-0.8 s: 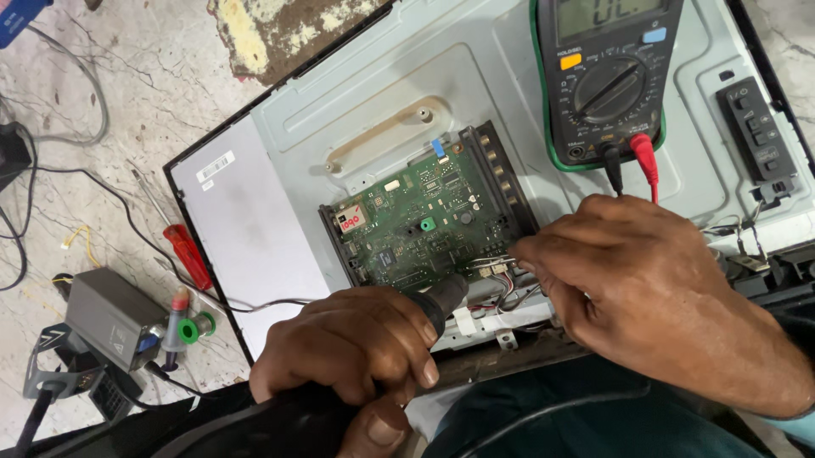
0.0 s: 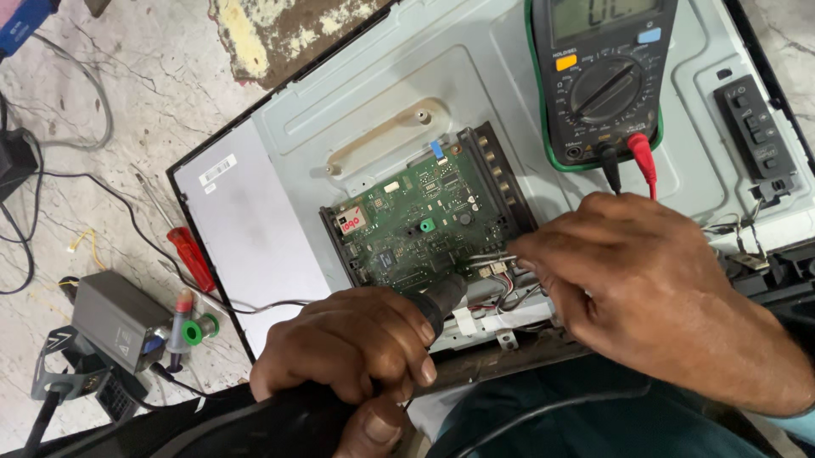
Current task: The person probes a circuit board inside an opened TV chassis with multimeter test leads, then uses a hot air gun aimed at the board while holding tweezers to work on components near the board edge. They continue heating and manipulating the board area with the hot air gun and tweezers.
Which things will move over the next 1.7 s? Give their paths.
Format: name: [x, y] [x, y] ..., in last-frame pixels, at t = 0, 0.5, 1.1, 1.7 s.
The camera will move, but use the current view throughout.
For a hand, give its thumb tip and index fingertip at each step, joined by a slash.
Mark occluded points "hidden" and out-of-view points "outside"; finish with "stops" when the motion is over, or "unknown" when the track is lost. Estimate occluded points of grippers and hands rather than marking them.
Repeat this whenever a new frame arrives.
black hot air gun: [318, 402] [275, 447] [294, 401] [297, 409]
metal tweezers: [507, 258] [556, 277] [564, 325] [537, 309]
left hand: [401, 402]/[350, 387] [411, 385]/[367, 366] [430, 350]/[387, 339] [432, 360]/[385, 354]
right hand: [545, 275]/[524, 250] [580, 284]/[593, 261] [565, 333]/[581, 326] [563, 329]/[570, 329]

